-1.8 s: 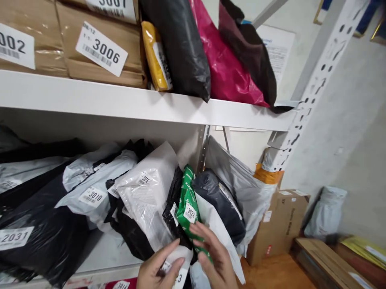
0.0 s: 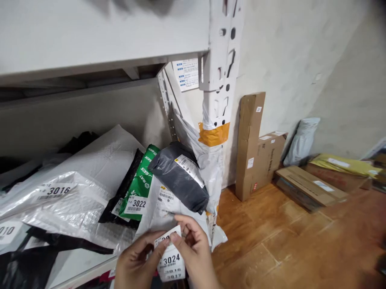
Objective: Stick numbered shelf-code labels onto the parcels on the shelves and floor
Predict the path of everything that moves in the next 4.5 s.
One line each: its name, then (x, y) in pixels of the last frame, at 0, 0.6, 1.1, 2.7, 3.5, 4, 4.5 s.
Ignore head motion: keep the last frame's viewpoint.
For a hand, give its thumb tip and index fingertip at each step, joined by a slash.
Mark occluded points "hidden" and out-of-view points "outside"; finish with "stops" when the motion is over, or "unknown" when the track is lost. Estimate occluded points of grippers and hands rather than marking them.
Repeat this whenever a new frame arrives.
strip of numbered labels: (171, 262) (169, 259) (163, 271) (191, 234) (170, 226) (158, 222) (159, 244)
label 3023: (168, 239) (168, 230) (161, 235) (155, 221) stops
label 3024: (171, 261) (170, 251) (163, 260) (191, 212) (217, 196) (209, 210) (180, 181)
label 3016: (174, 272) (169, 267) outside (190, 235) hidden hidden (166, 209)
left hand: (166, 239)/(166, 232) (171, 237)/(170, 229) (164, 244)/(158, 259) (185, 214)/(188, 224) (187, 199)/(189, 199) (157, 188)/(161, 194) (156, 201)/(159, 201)
right hand: (172, 233)/(173, 234) (174, 226)/(177, 236) (168, 228)/(169, 233) (194, 216)/(192, 214) (225, 196)/(222, 195) (215, 205)/(214, 206) (177, 183)/(183, 171)

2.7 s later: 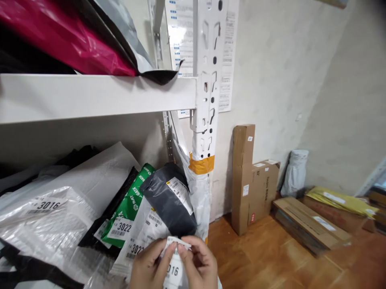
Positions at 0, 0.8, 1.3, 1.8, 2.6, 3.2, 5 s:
strip of numbered labels: (174, 270) (152, 258) (140, 252) (137, 281) outside outside outside
label 3024: (177, 242) (205, 225) (196, 242) (170, 205) (169, 201) stops
label 3016: (173, 271) hidden hidden (152, 236) outside outside outside
left hand: (171, 243)/(172, 256) (176, 227)/(178, 227) (146, 210)/(149, 218) (143, 225)/(145, 226) outside outside outside/(159, 284)
right hand: (179, 247)/(178, 244) (212, 226)/(210, 225) (203, 235)/(202, 238) (167, 207)/(174, 195) outside outside outside

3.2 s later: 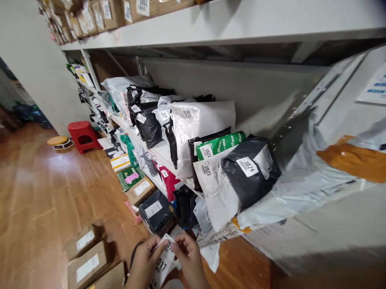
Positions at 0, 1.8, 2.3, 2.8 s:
strip of numbered labels: (163, 263) (173, 220) hidden hidden
blue printed parcel: hidden (185, 197) (186, 202) (187, 206)
label 3016: (168, 245) (185, 196) hidden hidden
left hand: (168, 238)/(163, 251) (182, 203)/(191, 203) unknown
right hand: (172, 241)/(173, 244) (178, 214)/(174, 222) unknown

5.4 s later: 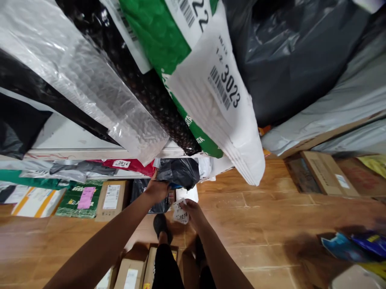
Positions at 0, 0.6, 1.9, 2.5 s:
strip of numbered labels: (180, 213) (184, 180) (197, 178) (175, 196)
blue printed parcel: (174, 186) (170, 172) (175, 176) hidden
black plastic parcel: (179, 172) (188, 164) (199, 163) (183, 169)
left hand: (171, 185)/(172, 183) (160, 166)/(162, 159) (177, 153)/(178, 152) (168, 182)/(173, 183)
right hand: (180, 203)/(182, 206) (192, 167)/(190, 165) (210, 163)/(208, 164) (171, 183)/(173, 183)

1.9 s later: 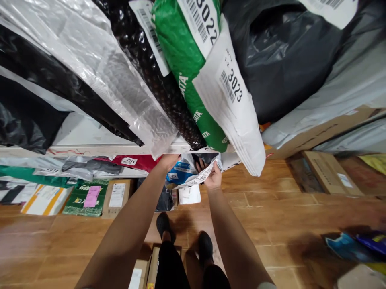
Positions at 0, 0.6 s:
strip of numbered labels: (201, 175) (179, 192)
black plastic parcel: (202, 161) (187, 166)
left hand: (181, 151)/(182, 150) (173, 180)/(177, 181)
right hand: (213, 160)/(211, 161) (176, 180)/(177, 180)

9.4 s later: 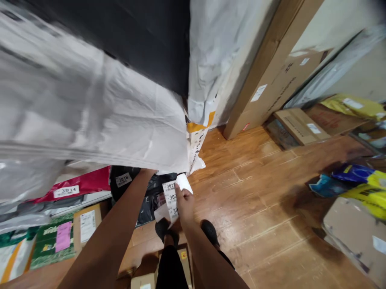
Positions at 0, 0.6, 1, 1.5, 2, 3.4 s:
strip of numbered labels: (171, 200) (221, 282) outside outside outside outside
label 3028: (170, 186) (207, 251) outside outside outside outside
right hand: (176, 184)/(183, 199) (229, 284)/(228, 276) outside/(221, 260) outside outside outside

